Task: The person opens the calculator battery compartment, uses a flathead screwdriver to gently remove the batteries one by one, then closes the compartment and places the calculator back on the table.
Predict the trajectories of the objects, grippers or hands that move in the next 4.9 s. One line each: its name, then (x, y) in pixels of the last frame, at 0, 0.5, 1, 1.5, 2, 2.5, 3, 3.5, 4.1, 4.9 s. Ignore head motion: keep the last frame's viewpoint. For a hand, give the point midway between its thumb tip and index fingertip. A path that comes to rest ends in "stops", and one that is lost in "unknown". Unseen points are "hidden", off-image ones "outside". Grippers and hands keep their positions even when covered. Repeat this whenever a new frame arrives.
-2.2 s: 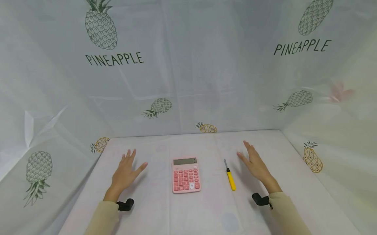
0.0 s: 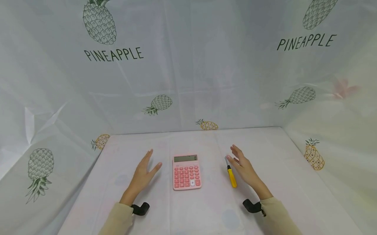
left hand: (156, 158) (160, 158) (163, 157) (167, 156) (169, 156) (171, 155) (172, 155) stops
right hand: (233, 153) (229, 154) (224, 158) (217, 163) (212, 168) (208, 171) (206, 173) (204, 176) (202, 178) (201, 181)

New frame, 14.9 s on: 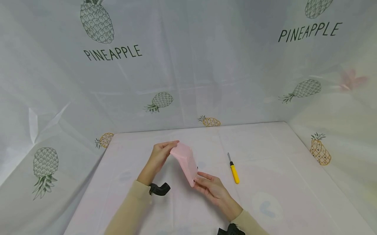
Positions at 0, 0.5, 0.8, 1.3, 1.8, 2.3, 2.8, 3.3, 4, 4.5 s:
pink calculator: (186, 163) (186, 164) (186, 165) (187, 166) (189, 164) (191, 164) (192, 164) (194, 163) (196, 165) (196, 166)
left hand: (177, 145) (178, 147) (178, 147) (180, 147) (184, 145) (188, 145) (190, 145) (193, 145) (196, 147) (196, 149)

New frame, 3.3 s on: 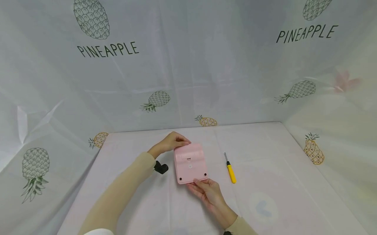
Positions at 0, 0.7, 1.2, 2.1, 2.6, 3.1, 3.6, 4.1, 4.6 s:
left hand: (190, 145) (193, 147) (193, 149) (192, 152) stops

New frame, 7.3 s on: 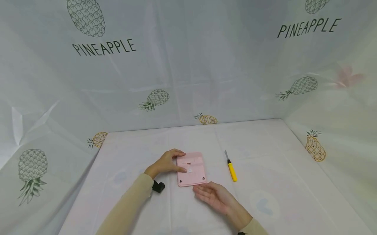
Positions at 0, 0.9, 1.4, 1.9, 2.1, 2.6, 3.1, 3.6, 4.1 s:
right hand: (203, 187) (203, 171) (205, 165) (203, 160) (200, 159) (194, 160) (192, 161) (190, 162) (189, 163)

